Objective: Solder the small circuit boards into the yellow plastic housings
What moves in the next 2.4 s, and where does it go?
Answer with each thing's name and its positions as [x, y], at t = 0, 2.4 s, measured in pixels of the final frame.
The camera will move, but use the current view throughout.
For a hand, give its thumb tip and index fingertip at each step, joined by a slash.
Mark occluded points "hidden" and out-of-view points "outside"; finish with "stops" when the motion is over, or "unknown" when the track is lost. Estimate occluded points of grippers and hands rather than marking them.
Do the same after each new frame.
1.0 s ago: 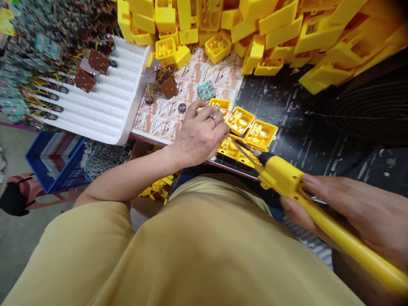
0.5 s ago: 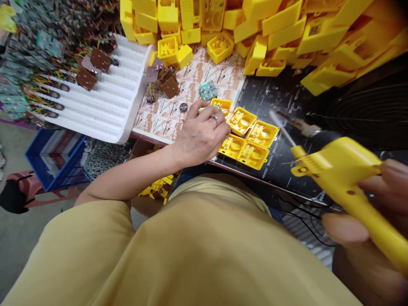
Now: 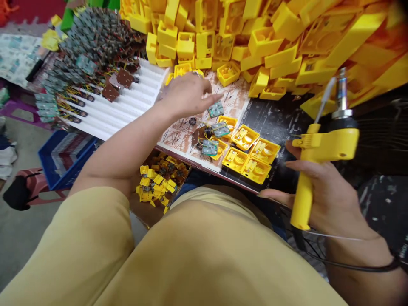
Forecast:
yellow soldering gun: [322, 146] [292, 183]
left hand: [221, 101]/[208, 100] [233, 143]/[229, 148]
right hand: [261, 190]/[281, 166] [301, 205]/[296, 198]

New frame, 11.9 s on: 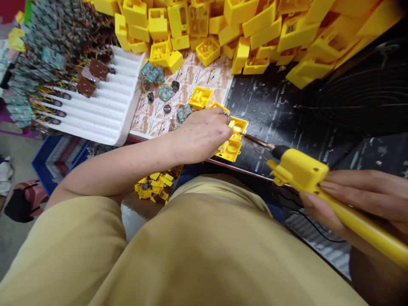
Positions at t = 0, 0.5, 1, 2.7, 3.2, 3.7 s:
yellow soldering gun: hidden hidden [261, 119] [383, 142] [314, 118] [318, 114]
yellow plastic housing: [208, 51] [208, 51] [206, 52] [248, 143] stops
yellow plastic housing: hidden hidden hidden [314, 5] [238, 118] [238, 118]
left hand: [219, 136]/[216, 141] [217, 138]/[215, 145] [197, 62]/[199, 59] [325, 30]/[303, 37] [236, 97]/[238, 98] [201, 61]/[212, 71]

